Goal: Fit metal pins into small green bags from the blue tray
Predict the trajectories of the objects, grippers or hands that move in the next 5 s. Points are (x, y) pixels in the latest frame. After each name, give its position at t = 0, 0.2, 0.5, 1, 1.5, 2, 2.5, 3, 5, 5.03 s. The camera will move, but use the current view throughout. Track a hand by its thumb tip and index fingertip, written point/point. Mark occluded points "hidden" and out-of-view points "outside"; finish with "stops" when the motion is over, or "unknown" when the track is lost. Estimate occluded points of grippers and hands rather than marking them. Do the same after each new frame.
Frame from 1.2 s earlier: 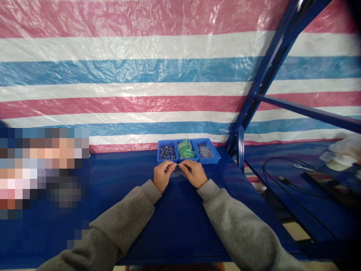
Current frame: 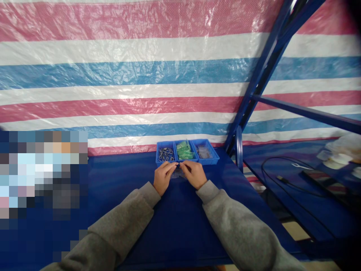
small bunch of dark metal pins: (175, 166) (175, 165) (171, 168) (171, 168) (172, 168) (172, 166) (175, 166) (172, 168) (167, 169) (167, 169)

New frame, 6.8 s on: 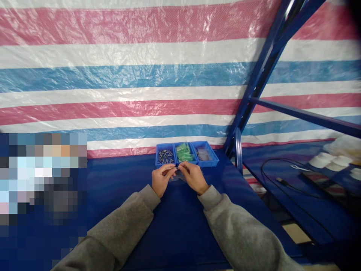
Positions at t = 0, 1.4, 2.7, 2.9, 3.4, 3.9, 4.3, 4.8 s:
left hand: (175, 170)/(175, 167) (170, 169)/(175, 168) (174, 170)/(176, 170) (174, 169)/(174, 175) (173, 171)/(174, 165) (172, 169)/(174, 168) (173, 169)/(173, 165) (171, 169)/(172, 165)
right hand: (180, 167)/(179, 171) (180, 180)/(179, 174) (180, 169)/(178, 170) (179, 170)/(178, 172) (182, 167)/(181, 164) (180, 168)/(179, 169) (180, 169)/(179, 170) (181, 168)/(177, 167)

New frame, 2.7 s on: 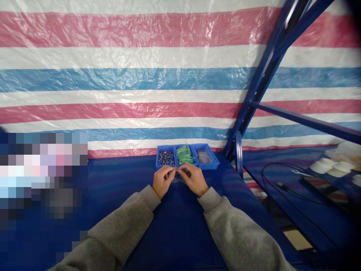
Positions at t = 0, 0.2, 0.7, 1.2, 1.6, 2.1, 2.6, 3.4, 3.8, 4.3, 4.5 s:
left hand: (175, 172)/(177, 172) (174, 171)/(175, 177) (173, 173)/(175, 167) (172, 170)/(175, 170) (173, 171)/(174, 167) (171, 171)/(173, 167) (174, 171)/(174, 169) (175, 171)/(175, 169) (174, 171)/(174, 171) (173, 171)/(174, 171) (175, 172)/(173, 165)

